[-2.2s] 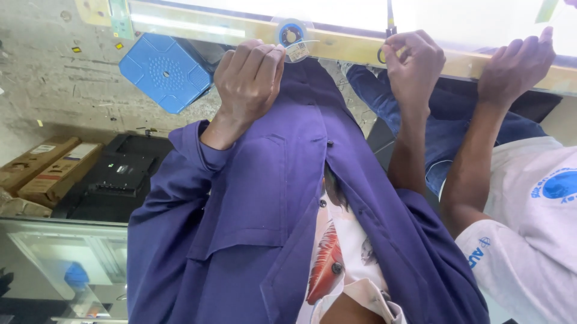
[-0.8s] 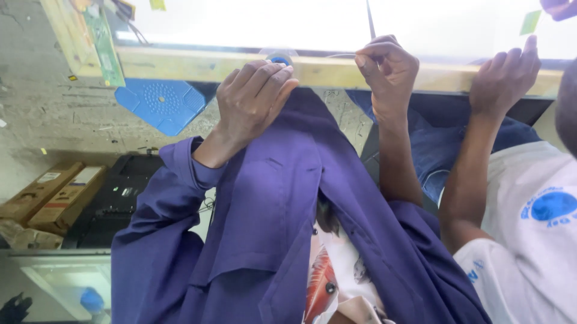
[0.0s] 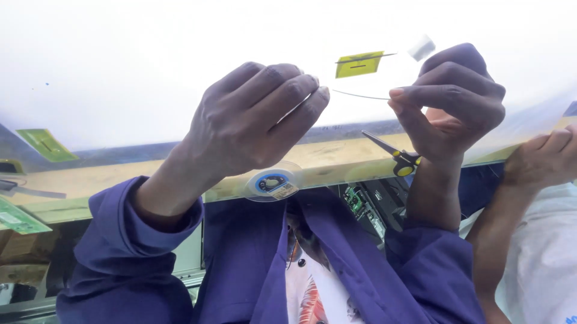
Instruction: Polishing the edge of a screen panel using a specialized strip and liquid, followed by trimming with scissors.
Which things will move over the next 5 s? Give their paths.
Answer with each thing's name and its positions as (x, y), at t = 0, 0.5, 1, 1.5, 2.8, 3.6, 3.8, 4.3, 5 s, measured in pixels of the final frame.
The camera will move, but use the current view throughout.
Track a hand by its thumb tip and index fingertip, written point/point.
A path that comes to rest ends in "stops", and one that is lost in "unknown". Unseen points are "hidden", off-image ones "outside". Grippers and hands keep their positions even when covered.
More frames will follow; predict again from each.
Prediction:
short thin wire-like strip: (362, 95) (367, 103) (366, 104) (357, 105) (356, 98) (359, 82) (360, 80) (360, 76) (361, 75)
left hand: (324, 93)/(324, 97) (321, 82)/(323, 92) (325, 83)/(325, 90) (324, 80)/(323, 86) (324, 73)/(322, 74) (320, 70)/(326, 65) (322, 71)/(325, 66) (321, 68)/(324, 63) (331, 65)/(324, 64)
right hand: (392, 91)/(398, 95) (399, 94)/(404, 104) (399, 93)/(404, 102) (393, 95)/(398, 103) (394, 92)/(398, 100) (392, 77)/(392, 92) (399, 69)/(395, 88) (406, 66)/(397, 84) (403, 70)/(396, 83)

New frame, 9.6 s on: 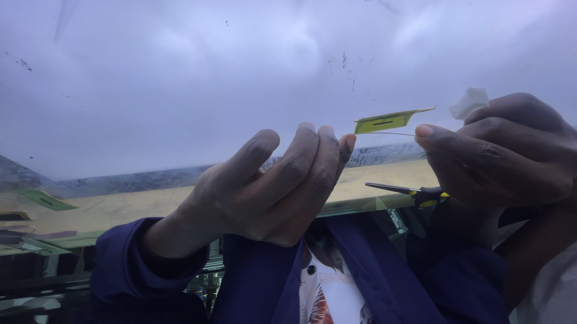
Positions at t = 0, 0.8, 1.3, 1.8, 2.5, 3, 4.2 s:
left hand: (353, 139)/(340, 135) (355, 138)/(340, 136) (353, 141)/(345, 135) (360, 138)/(341, 135) stops
right hand: (431, 121)/(423, 136) (430, 122)/(424, 137) (431, 123)/(423, 137) (431, 123)/(422, 134) (431, 124)/(425, 132) (429, 121)/(425, 126) (430, 121)/(428, 124)

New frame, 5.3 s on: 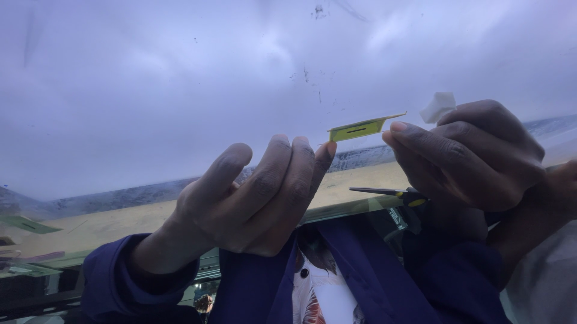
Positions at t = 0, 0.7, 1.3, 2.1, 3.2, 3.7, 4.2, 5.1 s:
left hand: (329, 148)/(324, 143) (332, 146)/(317, 145) (333, 145)/(313, 147) (336, 146)/(310, 148) (336, 147)/(311, 148) (335, 146)/(311, 147) (334, 147)/(315, 146) (342, 158)/(345, 147)
right hand: (390, 123)/(395, 129) (392, 123)/(396, 129) (394, 124)/(397, 129) (384, 150)/(371, 152) (371, 135)/(359, 143) (377, 135)/(358, 144) stops

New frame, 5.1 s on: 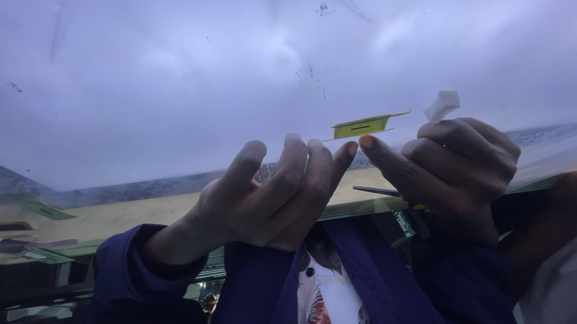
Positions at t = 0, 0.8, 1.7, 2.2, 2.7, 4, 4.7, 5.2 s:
left hand: (345, 153)/(348, 142) (354, 144)/(330, 139) (346, 147)/(348, 134) (346, 147)/(350, 135) (347, 146)/(349, 134) (339, 150)/(355, 136) stops
right hand: (379, 128)/(362, 141) (378, 131)/(361, 141) (383, 135)/(364, 141) (384, 135)/(366, 140) (379, 137)/(366, 140) (402, 132)/(378, 139) (419, 131)/(384, 135) (404, 136)/(371, 137)

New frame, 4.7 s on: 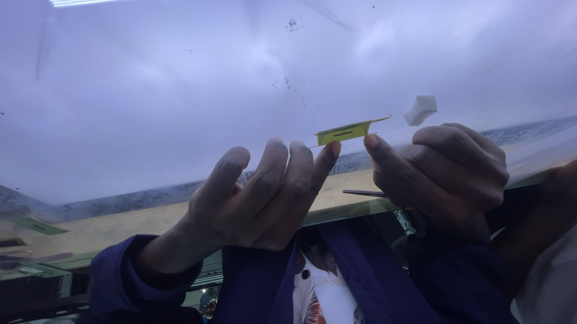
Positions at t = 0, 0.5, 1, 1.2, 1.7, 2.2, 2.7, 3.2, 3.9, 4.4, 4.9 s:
left hand: (321, 156)/(338, 142) (323, 154)/(334, 141) (323, 155)/(331, 141) (318, 157)/(333, 141) (317, 156)/(330, 142) (304, 166)/(312, 158) (284, 171)/(291, 163) (294, 172)/(325, 156) (284, 178)/(322, 160) (265, 175)/(277, 166) (256, 190)/(267, 168)
right hand: (400, 134)/(367, 139) (386, 139)/(355, 141) (380, 142)/(350, 144) (381, 141)/(353, 144) (376, 134)/(349, 143) (378, 133)/(350, 147) (374, 134)/(349, 150) (377, 133)/(346, 149) (371, 134)/(350, 149) (393, 191)/(391, 168) (344, 146)/(357, 118)

